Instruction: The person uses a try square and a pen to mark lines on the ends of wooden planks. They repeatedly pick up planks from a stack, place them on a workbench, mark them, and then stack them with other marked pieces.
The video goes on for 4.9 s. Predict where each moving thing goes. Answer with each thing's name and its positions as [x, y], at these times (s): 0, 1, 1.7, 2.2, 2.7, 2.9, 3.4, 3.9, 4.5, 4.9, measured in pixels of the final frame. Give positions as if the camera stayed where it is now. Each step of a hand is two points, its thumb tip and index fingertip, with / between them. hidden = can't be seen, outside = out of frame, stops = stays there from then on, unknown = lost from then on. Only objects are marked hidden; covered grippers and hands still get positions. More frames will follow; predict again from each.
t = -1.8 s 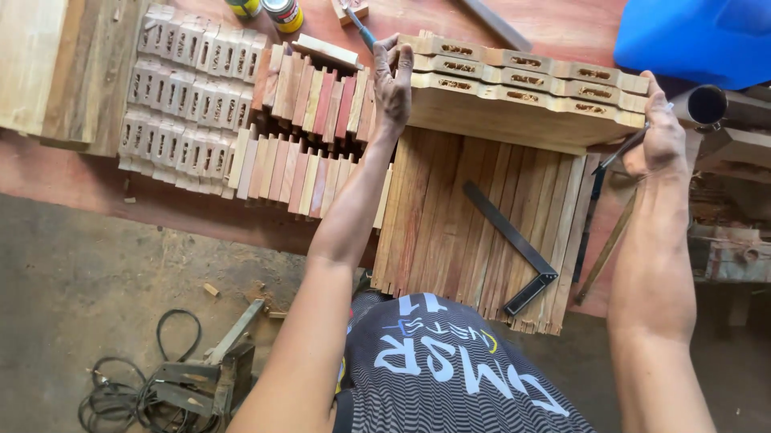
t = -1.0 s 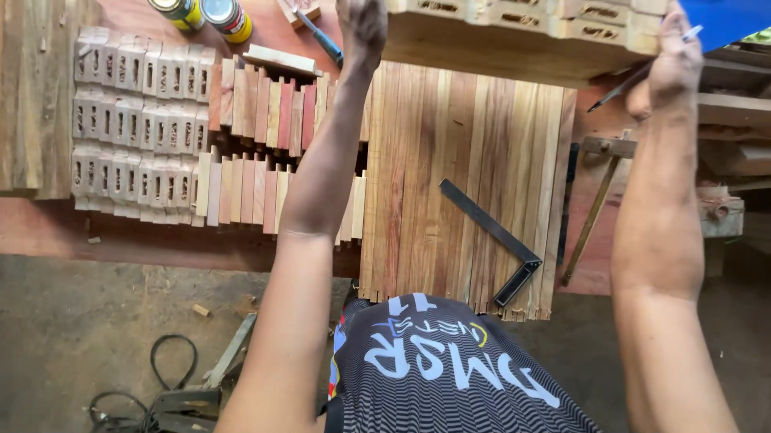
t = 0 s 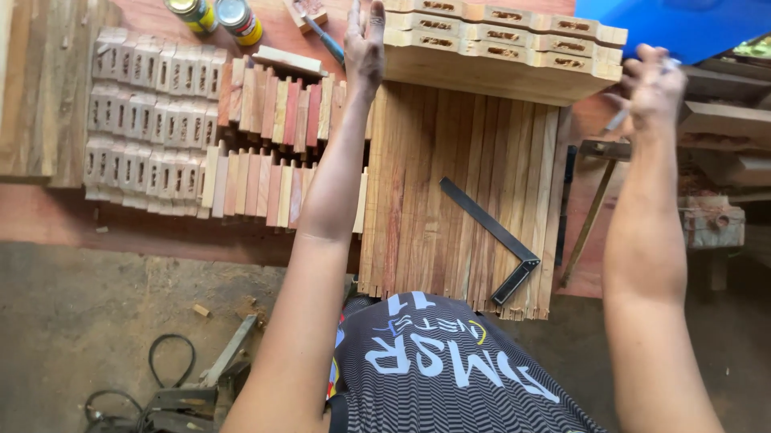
bundle of three mortised planks: [500, 51] [418, 81] [418, 81] [418, 81] [418, 81] [418, 81] [418, 81] [418, 81] hidden hidden
single mortised wooden plank: [6, 54] outside outside outside [297, 264] [370, 273] [404, 265] [396, 277] stops
try square with black handle: [510, 241] [510, 241] [510, 241] [510, 241] [510, 241] [519, 249] [565, 261] [662, 386] [533, 271] [498, 277]
light blue pen: [624, 113] hidden hidden [549, 339] [564, 322] [570, 316] [584, 299] outside [569, 408] [536, 404]
left hand: [379, 3]/outside [11, 158]/outside outside outside [250, 293]/[199, 286] [323, 307]/[279, 295] [336, 273]/[333, 280] [498, 400]/[514, 350] [527, 294]/[521, 296] [498, 274]/[498, 263]

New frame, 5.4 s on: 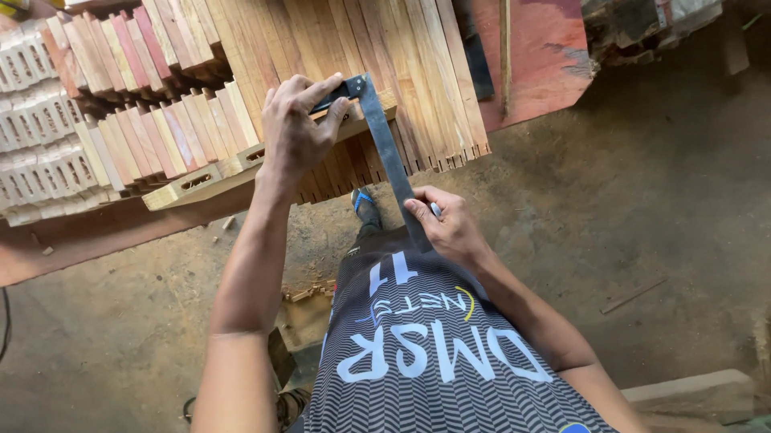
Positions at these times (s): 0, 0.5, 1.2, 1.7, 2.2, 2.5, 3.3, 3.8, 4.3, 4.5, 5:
try square with black handle: [376, 120] [378, 120] [377, 119] [376, 119] [377, 122] [377, 121] [379, 120] [381, 120] [380, 119] [381, 119] [427, 104]
light blue pen: [435, 209] [431, 202] [431, 197] [433, 195] [470, 161] [477, 154] [396, 111] [396, 124] [392, 119] [394, 131] [427, 194]
left hand: [346, 103]/[337, 78] [344, 106]/[337, 76] [340, 99]/[334, 73] [341, 100]/[338, 75] [340, 100]/[338, 75] [341, 97]/[339, 75] [337, 97]/[336, 77] [337, 97]/[334, 76] [334, 97]/[333, 76] [335, 98]/[334, 77] [353, 135]/[352, 121]
right hand: [408, 203]/[402, 202] [406, 195]/[401, 199] [405, 189]/[402, 195] [408, 190]/[406, 180] [461, 152]/[443, 155] [470, 144]/[451, 153] [400, 124]/[393, 108] [397, 132]/[391, 124] [394, 132]/[388, 120] [396, 143]/[390, 133] [409, 202]/[405, 157]

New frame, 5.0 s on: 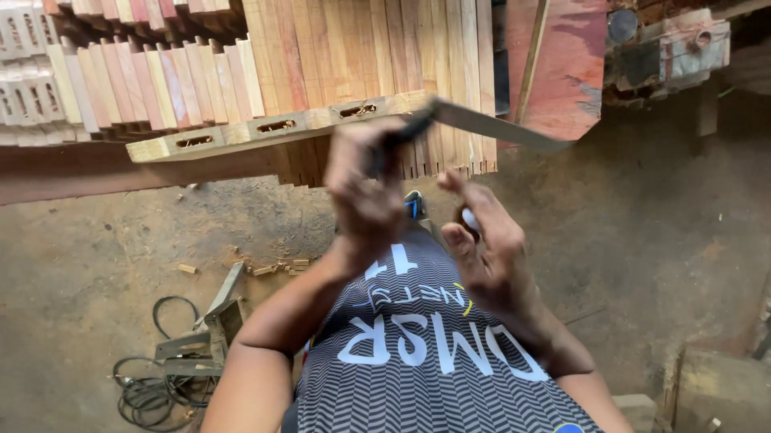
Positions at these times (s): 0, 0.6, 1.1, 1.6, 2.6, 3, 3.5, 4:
single mortised wooden plank: [279, 127] [281, 131] [298, 161] [269, 150] [338, 110] [339, 116] stops
try square with black handle: [467, 119] [600, 210] [607, 212] [604, 211] [598, 222] [561, 187] [464, 54] [456, 45]
light blue pen: [470, 219] [561, 239] [566, 243] [568, 243] [558, 250] [533, 218] [524, 139] [502, 127]
left hand: [401, 141]/[405, 127] [277, 108]/[298, 125] [316, 172]/[308, 178] [310, 173]/[290, 172] [341, 131]/[345, 112] [463, 187]/[460, 118] [418, 31]/[429, 36] [426, 22]/outside
right hand: [453, 226]/[450, 175] [542, 223]/[544, 214] [546, 232]/[548, 221] [546, 233]/[547, 221] [527, 234]/[537, 221] [494, 197]/[504, 183] [493, 128]/[503, 115] [482, 120]/[482, 120]

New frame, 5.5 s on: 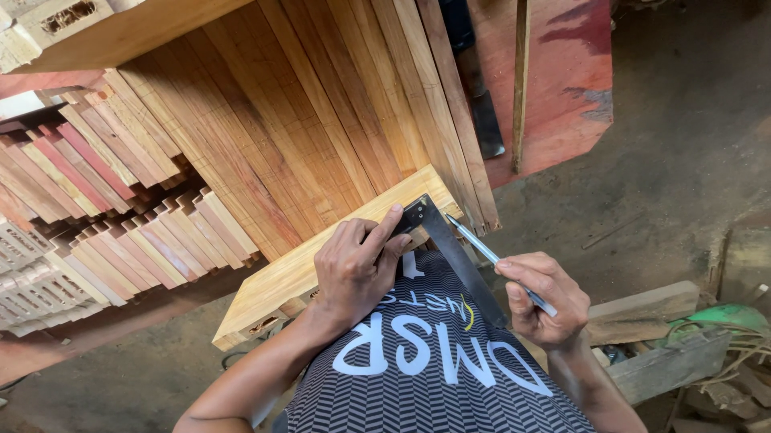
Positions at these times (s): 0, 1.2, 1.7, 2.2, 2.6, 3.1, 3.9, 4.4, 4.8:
single mortised wooden plank: [335, 256] [335, 256] [335, 256] [335, 256] [335, 256] [326, 254] [350, 264] [351, 247] [350, 251]
try square with black handle: [443, 236] [443, 237] [442, 238] [443, 243] [590, 369] [670, 375] [578, 344] [523, 323] [478, 279]
light blue pen: [498, 262] [494, 264] [504, 278] [535, 289] [539, 388] [623, 371] [536, 341] [485, 321] [462, 296]
left hand: [405, 234]/[400, 208] [403, 234]/[401, 210] [404, 236]/[401, 211] [405, 241]/[395, 215] [513, 380]/[521, 361] [358, 300]/[320, 296] [351, 295]/[335, 278] [343, 261]/[327, 252] [420, 276]/[428, 269]
right hand: [512, 283]/[502, 267] [505, 286]/[492, 268] [513, 296]/[499, 277] [548, 323]/[533, 287] [525, 403]/[525, 328] [609, 354]/[594, 348] [522, 330]/[516, 332] [468, 303]/[467, 327] [441, 280]/[443, 301]

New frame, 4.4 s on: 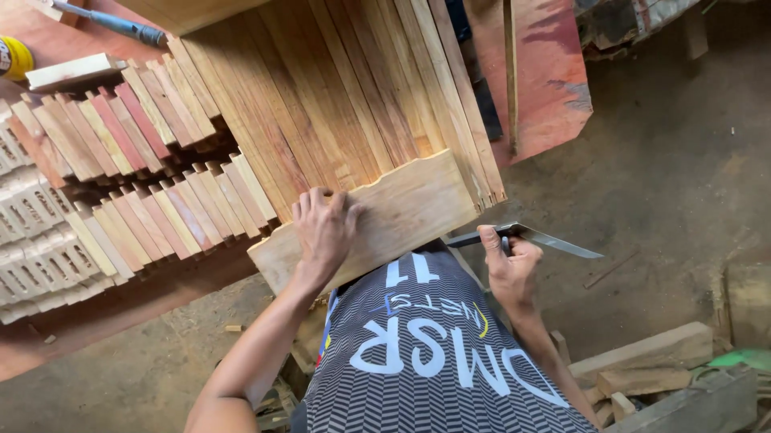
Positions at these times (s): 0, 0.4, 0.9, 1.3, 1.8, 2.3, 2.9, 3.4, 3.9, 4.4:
try square with black handle: [542, 238] [496, 197] [436, 169] [440, 158] stops
light blue pen: [505, 244] [481, 216] [486, 232] [504, 198] [488, 156] [480, 153] [478, 155] [477, 158] [478, 153] [485, 165]
left hand: [363, 209]/[348, 200] [440, 205]/[447, 196] [389, 146]/[393, 145] [408, 153]/[401, 137] stops
right hand: [487, 227]/[487, 257] [461, 201]/[464, 226] [468, 227]/[471, 229] [510, 193]/[501, 193] [497, 166]/[490, 154] [488, 163]/[481, 154] [485, 165]/[479, 156] [485, 169]/[478, 159] [485, 162]/[478, 154] [496, 174]/[486, 167]

